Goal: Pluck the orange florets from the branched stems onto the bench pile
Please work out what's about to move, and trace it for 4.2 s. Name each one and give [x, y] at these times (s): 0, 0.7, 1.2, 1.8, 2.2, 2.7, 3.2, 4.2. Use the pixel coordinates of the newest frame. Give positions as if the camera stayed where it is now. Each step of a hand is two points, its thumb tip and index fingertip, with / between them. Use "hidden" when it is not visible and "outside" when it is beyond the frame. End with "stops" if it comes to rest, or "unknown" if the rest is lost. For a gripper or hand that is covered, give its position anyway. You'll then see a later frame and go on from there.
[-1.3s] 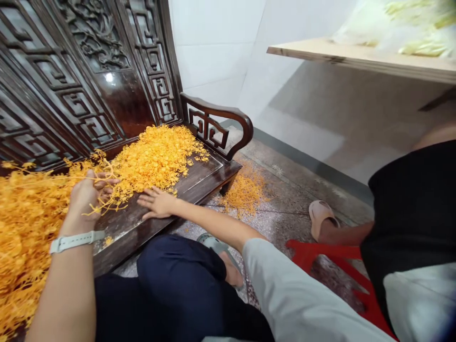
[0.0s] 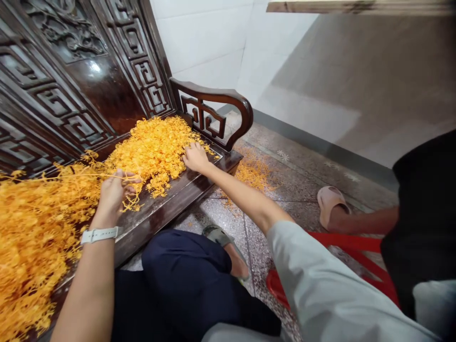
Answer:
bare orange branched stem: [128, 188] [188, 191] hidden hidden hidden hidden hidden hidden
orange branched stem with florets: hidden hidden hidden hidden [66, 233] [70, 232] [8, 221] [74, 199]
left hand: [124, 169]/[131, 175] [163, 199]/[169, 179] [159, 211]/[164, 201] [69, 232]/[65, 225] [66, 244]/[63, 235] [46, 253]/[36, 246] outside [83, 207]/[56, 203]
right hand: [182, 157]/[184, 154] [204, 181]/[205, 184] unknown

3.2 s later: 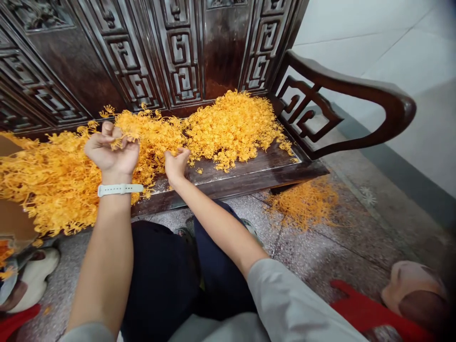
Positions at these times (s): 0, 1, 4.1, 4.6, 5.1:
orange branched stem with florets: [135, 135] [167, 139] [286, 183] [250, 192] [223, 166]
left hand: [116, 143]/[111, 135] [170, 149]/[152, 136] [333, 131]/[319, 125] [288, 155]/[271, 162] [244, 128]/[229, 134]
right hand: [163, 153]/[175, 148] [179, 143]/[178, 147] [356, 111]/[357, 113] [317, 111]/[316, 120] [274, 178]/[269, 171]

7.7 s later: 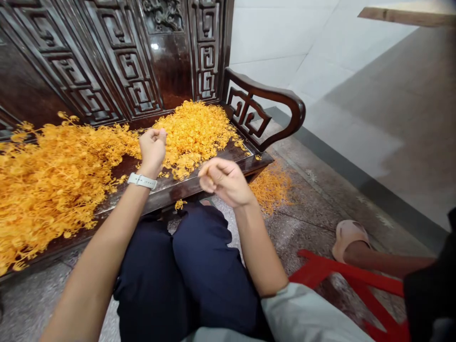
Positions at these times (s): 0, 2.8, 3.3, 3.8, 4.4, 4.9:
orange branched stem with florets: [165, 160] [169, 176] [184, 152] [193, 153] [191, 158] [185, 160]
left hand: [163, 132]/[165, 137] [164, 153]/[159, 160] [190, 127]/[183, 135] [203, 133]/[194, 137] [191, 128]/[190, 140] [178, 139]/[181, 146]

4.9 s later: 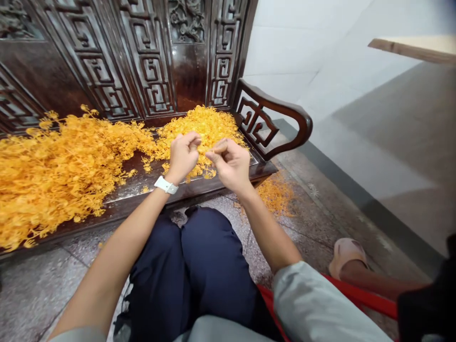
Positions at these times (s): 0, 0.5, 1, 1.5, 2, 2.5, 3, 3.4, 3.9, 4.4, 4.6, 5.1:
orange branched stem with florets: [198, 160] [179, 150] [184, 164] [182, 154] [191, 164] [188, 161] [171, 159] [177, 170] [191, 161] [197, 165] [212, 167] [212, 170]
small orange floret: hidden hidden hidden hidden hidden [193, 169] [291, 234] hidden hidden hidden hidden hidden
left hand: [192, 139]/[194, 146] [176, 129]/[181, 134] [187, 139]/[187, 146] [177, 134]/[181, 137] [195, 140]/[191, 146] [187, 137]/[187, 142] [175, 136]/[175, 139] [179, 134]/[178, 138] [188, 121]/[186, 132] [195, 127]/[192, 144] [222, 159]/[210, 155] [218, 158]/[206, 150]
right hand: [206, 153]/[213, 160] [214, 138]/[211, 142] [185, 153]/[192, 162] [214, 143]/[201, 153] [192, 154]/[194, 160] [194, 168]/[202, 172] [277, 233]/[265, 216] [220, 150]/[216, 149] [205, 154]/[193, 161] unknown

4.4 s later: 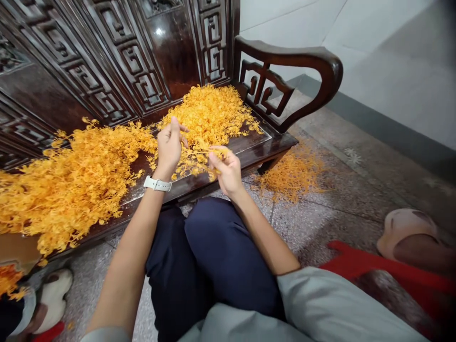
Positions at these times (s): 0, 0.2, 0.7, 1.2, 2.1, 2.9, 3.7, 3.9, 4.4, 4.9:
orange branched stem with florets: [192, 157] [208, 156] [209, 159] [203, 164] [179, 168] [191, 152] [198, 142] [184, 144] [151, 95] [187, 149]
left hand: [178, 115]/[184, 134] [214, 146]/[205, 143] [213, 145]/[198, 138] [209, 143]/[195, 136] [192, 140]/[185, 141] [193, 143]/[182, 134] [187, 135]/[179, 135] [184, 140]/[176, 142] [159, 101]/[150, 91] [174, 117]/[167, 118]

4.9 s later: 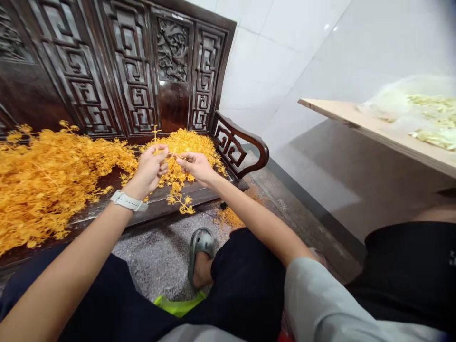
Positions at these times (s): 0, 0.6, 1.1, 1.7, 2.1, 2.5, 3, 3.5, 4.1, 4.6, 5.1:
orange branched stem with florets: [173, 176] [167, 175] [168, 166] [171, 176] [165, 175] [165, 175] [165, 171] [174, 180] [168, 179] [163, 177] [178, 169]
small orange floret cluster: hidden hidden hidden hidden hidden hidden hidden hidden [214, 151] [182, 157] hidden
left hand: [170, 151]/[164, 151] [170, 152]/[166, 157] [171, 166]/[160, 173] [172, 160]/[165, 167] [174, 161]/[165, 168] [178, 163]/[174, 166] [170, 156]/[169, 166] [186, 172]/[179, 180] [179, 166]/[177, 176] [172, 161]/[170, 169] [170, 169]/[170, 173]
right hand: [172, 162]/[175, 160] [200, 149]/[203, 153] [206, 133]/[211, 134] [195, 133]/[195, 141] [163, 150]/[171, 159] [173, 142]/[179, 150] [189, 140]/[189, 144] [176, 156]/[182, 168] [215, 145]/[212, 146] [182, 146]/[177, 153] [185, 150]/[182, 158]

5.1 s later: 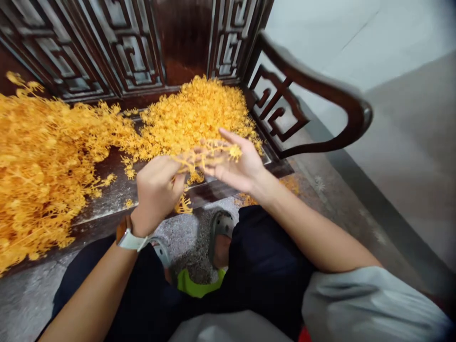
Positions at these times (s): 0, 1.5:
orange branched stem with florets: [199, 161] [192, 172]
left hand: [187, 163]/[187, 169] [180, 166]/[157, 188]
right hand: [215, 124]/[207, 139] [237, 115]/[250, 130]

